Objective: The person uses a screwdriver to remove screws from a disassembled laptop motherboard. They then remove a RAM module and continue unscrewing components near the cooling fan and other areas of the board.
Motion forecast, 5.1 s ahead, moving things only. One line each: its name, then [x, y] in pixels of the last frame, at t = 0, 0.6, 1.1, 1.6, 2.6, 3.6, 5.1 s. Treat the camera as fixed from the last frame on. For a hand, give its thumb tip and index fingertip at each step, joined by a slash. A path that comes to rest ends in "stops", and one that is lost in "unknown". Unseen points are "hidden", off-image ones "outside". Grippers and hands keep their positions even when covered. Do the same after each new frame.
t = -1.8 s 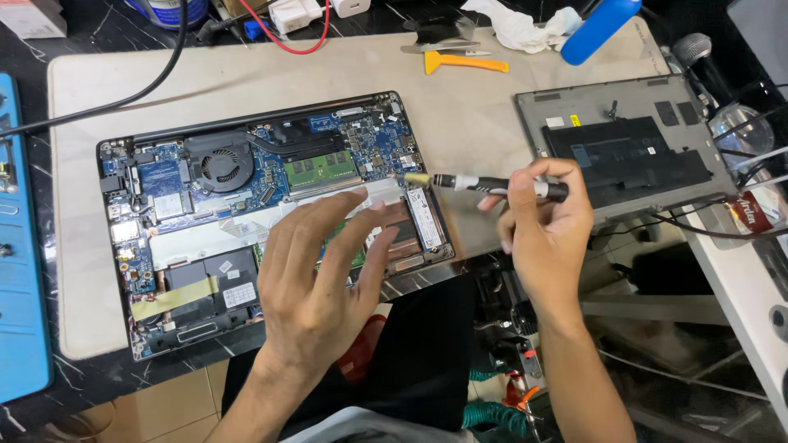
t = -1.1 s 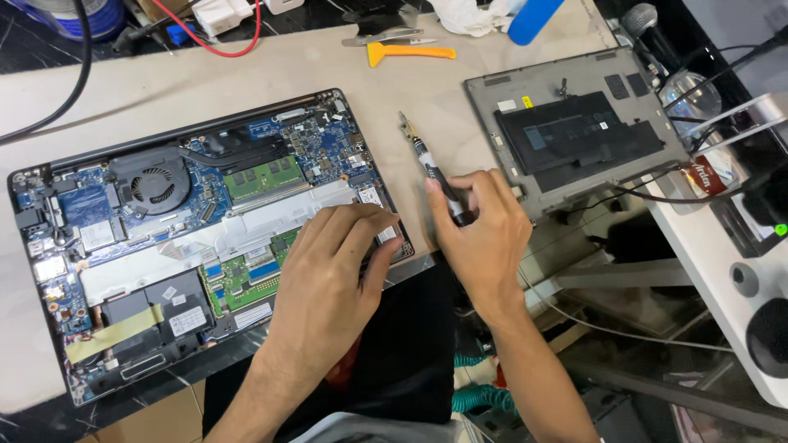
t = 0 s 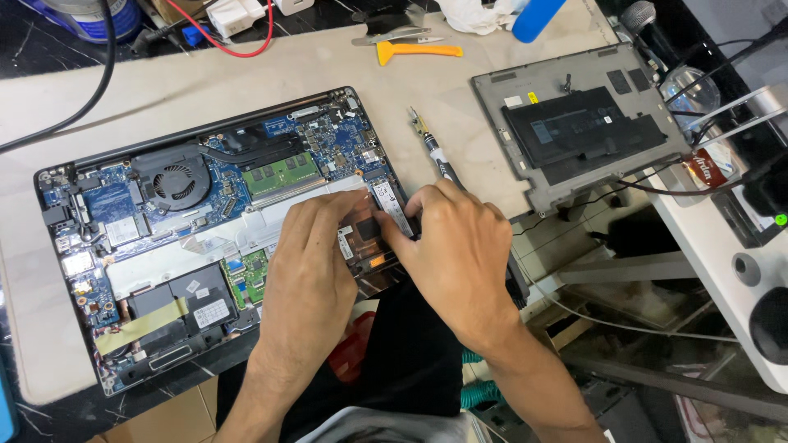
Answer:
black and white precision screwdriver: [441, 162] [441, 162] [441, 162] [441, 162] [455, 171] [435, 162] [443, 96]
M.2 SSD with white label: [393, 210] [393, 210] [396, 211] [406, 207] [466, 154] stops
left hand: [330, 242]/[361, 197] [338, 234]/[360, 198] [343, 237]/[362, 198] [342, 243]/[366, 197] [392, 216]/[405, 192] [330, 229]/[325, 207] [439, 246]/[379, 179]
right hand: [380, 216]/[414, 217] [381, 219]/[412, 224] [387, 220]/[415, 223] [397, 215]/[424, 228] [428, 182]/[456, 167] [454, 154]/[468, 158] [422, 103]/[454, 57]

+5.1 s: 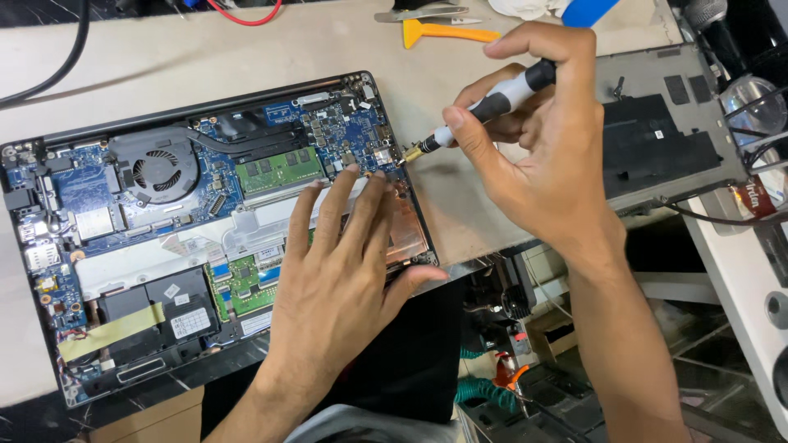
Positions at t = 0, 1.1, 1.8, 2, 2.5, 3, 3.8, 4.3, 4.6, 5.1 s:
black and white precision screwdriver: [480, 113] [445, 96] [438, 111] [444, 102] [446, 101] [453, 108] [498, 154] [461, 169] [449, 170] [453, 175]
left hand: [451, 276]/[390, 190] [444, 266]/[387, 199] [443, 264]/[384, 196] [443, 263]/[386, 197] [440, 263]/[387, 202] [439, 262]/[389, 202] [350, 209]/[336, 193] [331, 207]/[324, 209] [371, 210]/[363, 226] [368, 204]/[350, 198]
right hand: [450, 111]/[499, 58] [448, 116]/[435, 73] [428, 93]/[445, 70] [475, 139]/[445, 68] [507, 142]/[434, 75] [450, 114]/[445, 77] [561, 115]/[563, 129] [511, 134]/[513, 148] [492, 138]/[501, 151] [493, 145]/[505, 156]

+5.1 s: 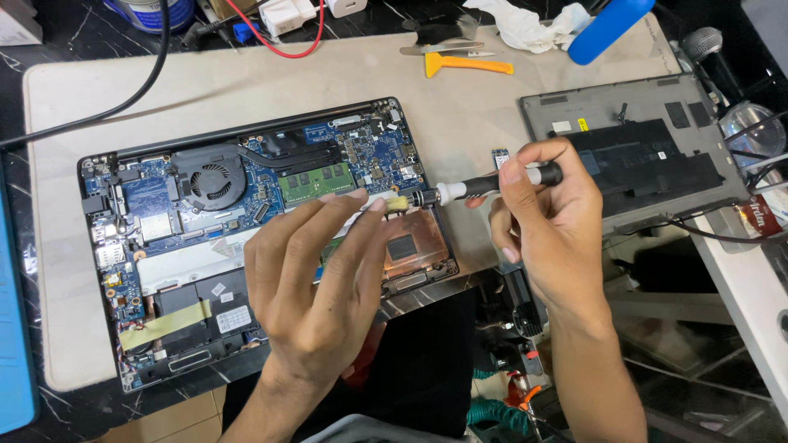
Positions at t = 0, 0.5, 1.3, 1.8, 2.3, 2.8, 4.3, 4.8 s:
black and white precision screwdriver: [470, 188] [469, 197] [500, 135] [493, 116] [485, 116] [449, 119] [451, 91] [472, 98]
left hand: [395, 213]/[382, 206] [379, 216]/[378, 219] [405, 224]/[374, 180] [428, 247]/[399, 216] [422, 246]/[395, 217] [417, 240]/[393, 227] stops
right hand: [505, 163]/[515, 173] [507, 189]/[518, 184] [498, 119]/[544, 86] [476, 97]/[512, 74] [464, 99]/[496, 78] [415, 137]/[446, 107] [415, 88]/[432, 66] [446, 81]/[481, 84]

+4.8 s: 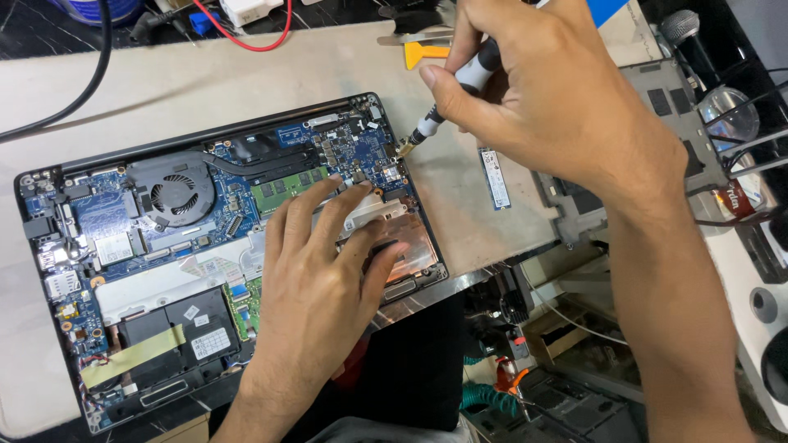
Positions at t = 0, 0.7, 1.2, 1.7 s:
black and white precision screwdriver: [458, 90] [454, 94] [437, 89] [431, 86]
right hand: [430, 72]/[467, 75] [428, 76]/[467, 78] [411, 66]/[447, 67] [403, 85]/[429, 73]

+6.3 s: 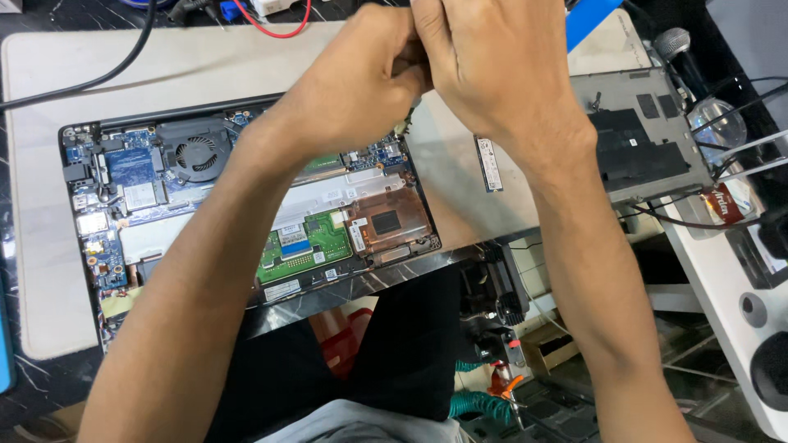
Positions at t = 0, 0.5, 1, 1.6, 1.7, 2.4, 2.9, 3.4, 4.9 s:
black and white precision screwdriver: [421, 62] [413, 60] [430, 62] [499, 93] [506, 99] [461, 115] [438, 126] [453, 68] [440, 32]
left hand: [411, 73]/[412, 84] [407, 39]/[411, 30] [454, 123]/[395, 55] [376, 162]/[373, 132] [381, 161]/[373, 141] [312, 146]/[317, 156] [333, 139]/[335, 143] [357, 167]/[348, 147] [419, 204]/[397, 184]

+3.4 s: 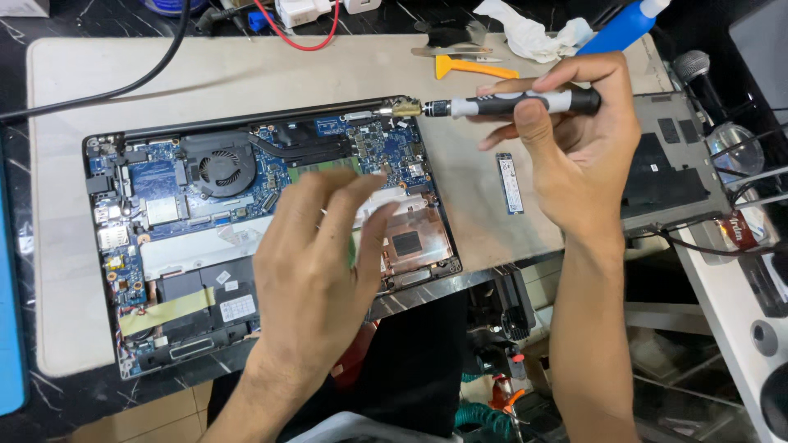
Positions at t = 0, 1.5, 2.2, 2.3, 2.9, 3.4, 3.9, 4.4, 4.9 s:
black and white precision screwdriver: [492, 106] [475, 63] [445, 78] [430, 68] [423, 80] [454, 83] [458, 155] [447, 176] hidden
left hand: [383, 199]/[376, 179] [441, 233]/[417, 210] [351, 262]/[306, 160] [346, 235]/[314, 131] [321, 219]/[303, 105] [316, 213]/[317, 180] [289, 215]/[289, 171] [291, 215]/[281, 193] [294, 212]/[279, 199]
right hand: [524, 98]/[546, 88] [487, 45]/[532, 21] [451, 76]/[492, 39] [442, 57]/[471, 27] [435, 55]/[471, 20] [470, 52]/outside [443, 116]/[464, 70] [419, 124]/[442, 84] [356, 170]/[396, 153]

